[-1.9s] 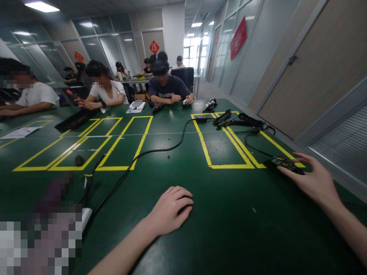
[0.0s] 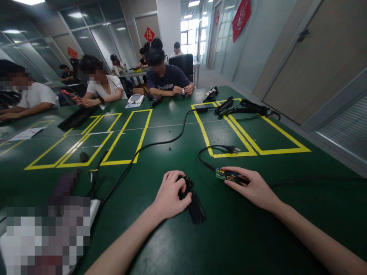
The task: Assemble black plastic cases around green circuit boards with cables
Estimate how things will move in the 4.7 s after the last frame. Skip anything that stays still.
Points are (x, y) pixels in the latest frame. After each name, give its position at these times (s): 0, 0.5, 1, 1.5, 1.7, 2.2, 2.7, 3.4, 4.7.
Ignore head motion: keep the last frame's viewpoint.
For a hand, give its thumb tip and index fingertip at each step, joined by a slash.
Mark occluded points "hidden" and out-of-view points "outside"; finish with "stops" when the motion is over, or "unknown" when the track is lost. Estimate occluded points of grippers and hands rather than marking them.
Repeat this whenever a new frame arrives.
green circuit board with cables: (225, 175) (225, 177) (197, 176) (188, 177) (187, 177) (188, 177) (191, 180) (191, 178) (197, 180)
left hand: (188, 195)/(183, 196) (187, 203)/(196, 184) (184, 186)/(184, 173) (179, 178)/(179, 178) (176, 178)/(177, 177) (173, 175)/(171, 184) (177, 179)/(176, 184) (176, 176)/(179, 178) (197, 213)/(196, 170)
right hand: (224, 181)/(219, 171) (223, 183)/(218, 172) (201, 183)/(192, 172) (203, 177)/(198, 171) (213, 173)/(210, 174) (214, 172)/(212, 173) (214, 174)/(213, 177) (213, 176)/(202, 173) (200, 200)/(193, 169)

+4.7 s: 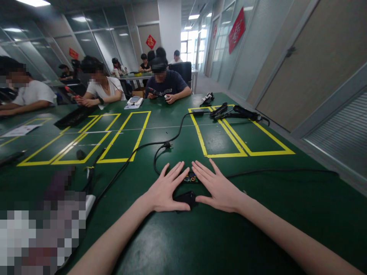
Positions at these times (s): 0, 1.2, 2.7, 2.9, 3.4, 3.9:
black plastic case top half: (187, 200) (190, 178) (193, 177) (192, 182) (190, 179) (193, 184)
left hand: (190, 210)/(191, 168) (187, 181)/(185, 172) (188, 186)/(191, 174) (192, 189)/(191, 179) (191, 180)/(189, 180) (194, 187)/(187, 179)
right hand: (193, 198)/(188, 168) (196, 186)/(192, 174) (195, 183)/(193, 177) (195, 184)/(192, 178) (196, 186)/(188, 178) (196, 184)/(190, 174)

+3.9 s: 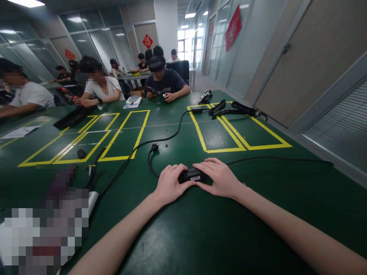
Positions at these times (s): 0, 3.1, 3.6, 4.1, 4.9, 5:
green circuit board with cables: hidden hidden (224, 160) (221, 165) (217, 174) (216, 179)
black plastic case bottom half: (193, 175) hidden (215, 166) (200, 190) (201, 200) (200, 202)
black plastic case top half: (194, 179) hidden (212, 160) (199, 185) (196, 178) (198, 177)
left hand: (195, 182)/(188, 174) (193, 187)/(201, 174) (194, 186)/(199, 170) (197, 202)/(196, 183) (197, 203)/(200, 182) (198, 202)/(196, 183)

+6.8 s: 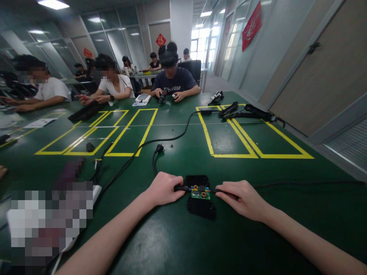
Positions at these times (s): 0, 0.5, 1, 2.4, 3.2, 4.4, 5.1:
left hand: (182, 190)/(178, 190) (187, 192)/(181, 191) (195, 204)/(181, 190) (181, 188)/(174, 198) (186, 182)/(181, 189) (186, 183)/(190, 179) (181, 181)/(190, 181)
right hand: (216, 194)/(215, 198) (215, 187)/(212, 191) (212, 200)/(216, 192) (216, 193)/(215, 199) (215, 191)/(207, 181) (213, 184)/(206, 180) (212, 185)/(206, 182)

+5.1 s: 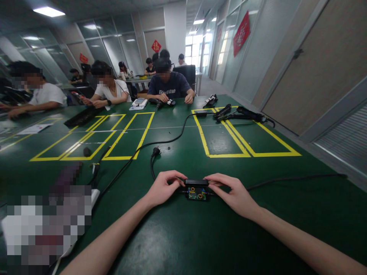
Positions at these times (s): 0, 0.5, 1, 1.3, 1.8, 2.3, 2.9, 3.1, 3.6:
black plastic case bottom half: (198, 198) (198, 198) (198, 198) (198, 199) (201, 199) (202, 203) (200, 203) (196, 205) (202, 203)
black plastic case top half: (197, 183) (197, 183) (198, 191) (198, 192) (201, 193) (202, 197) (200, 197) (196, 198) (202, 197)
left hand: (179, 182)/(187, 182) (178, 182)/(187, 182) (180, 182)/(188, 183) (188, 189)/(191, 188) (197, 209)/(198, 188) (192, 204)/(196, 195) (195, 204)/(197, 193) (205, 212)/(190, 201) (205, 212)/(191, 202)
right hand: (209, 185)/(203, 182) (208, 185)/(203, 183) (210, 185)/(203, 183) (209, 189)/(203, 191) (205, 203)/(204, 195) (204, 205)/(198, 196) (205, 201)/(199, 194) (211, 200)/(197, 193) (207, 207)/(200, 196)

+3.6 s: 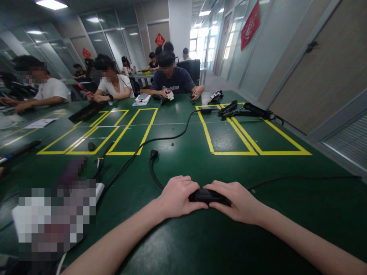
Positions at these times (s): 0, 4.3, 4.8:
black plastic case top half: (205, 194) hidden (201, 181)
left hand: (209, 209)/(194, 198) (200, 195)/(206, 191) (202, 196)/(206, 186)

